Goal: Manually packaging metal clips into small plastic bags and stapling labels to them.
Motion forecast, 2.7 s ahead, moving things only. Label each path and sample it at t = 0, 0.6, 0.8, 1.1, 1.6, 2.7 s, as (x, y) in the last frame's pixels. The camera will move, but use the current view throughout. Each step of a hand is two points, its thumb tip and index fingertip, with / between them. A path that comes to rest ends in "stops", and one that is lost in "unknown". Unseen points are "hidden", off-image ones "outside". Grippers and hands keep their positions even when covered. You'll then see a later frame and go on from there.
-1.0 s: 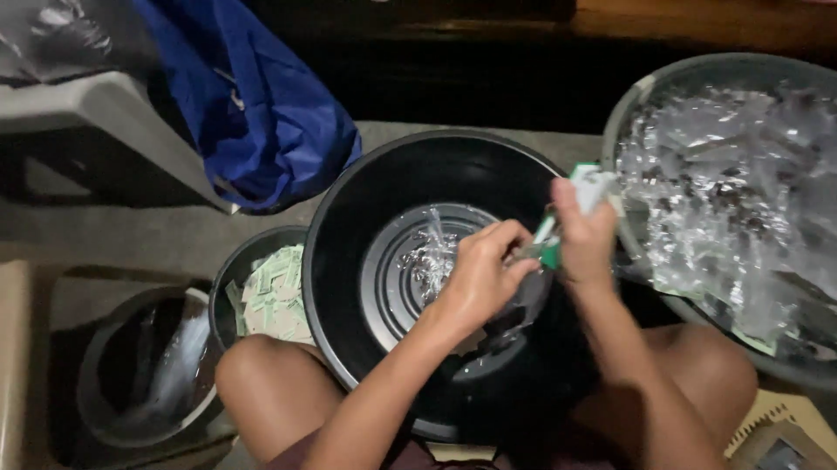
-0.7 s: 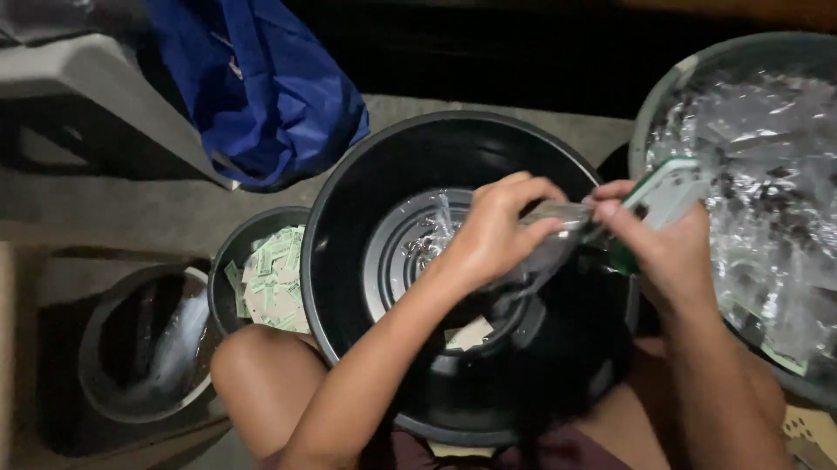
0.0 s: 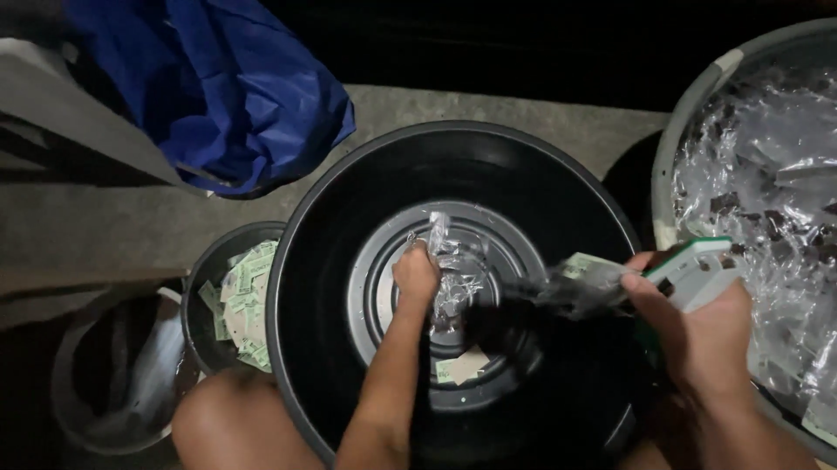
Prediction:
green and white stapler: (689, 278) (584, 292) (581, 311) (587, 360) (647, 405) (574, 303)
clear plastic bag strip with label: (575, 287) (523, 321) (506, 350) (498, 414) outside (513, 440)
small clear bag of clips: (439, 251) (463, 193) (483, 218) (485, 283) (462, 359) hidden
left hand: (429, 260)/(425, 254) (444, 241)/(440, 240) (452, 284)/(444, 279) (457, 369)/(450, 355) outside/(458, 426) (521, 385)/(512, 393)
right hand: (626, 280)/(637, 270) (545, 294)/(572, 284) (542, 311)/(569, 305) (545, 361)/(572, 358) (549, 407)/(589, 402) (556, 272)/(566, 313)

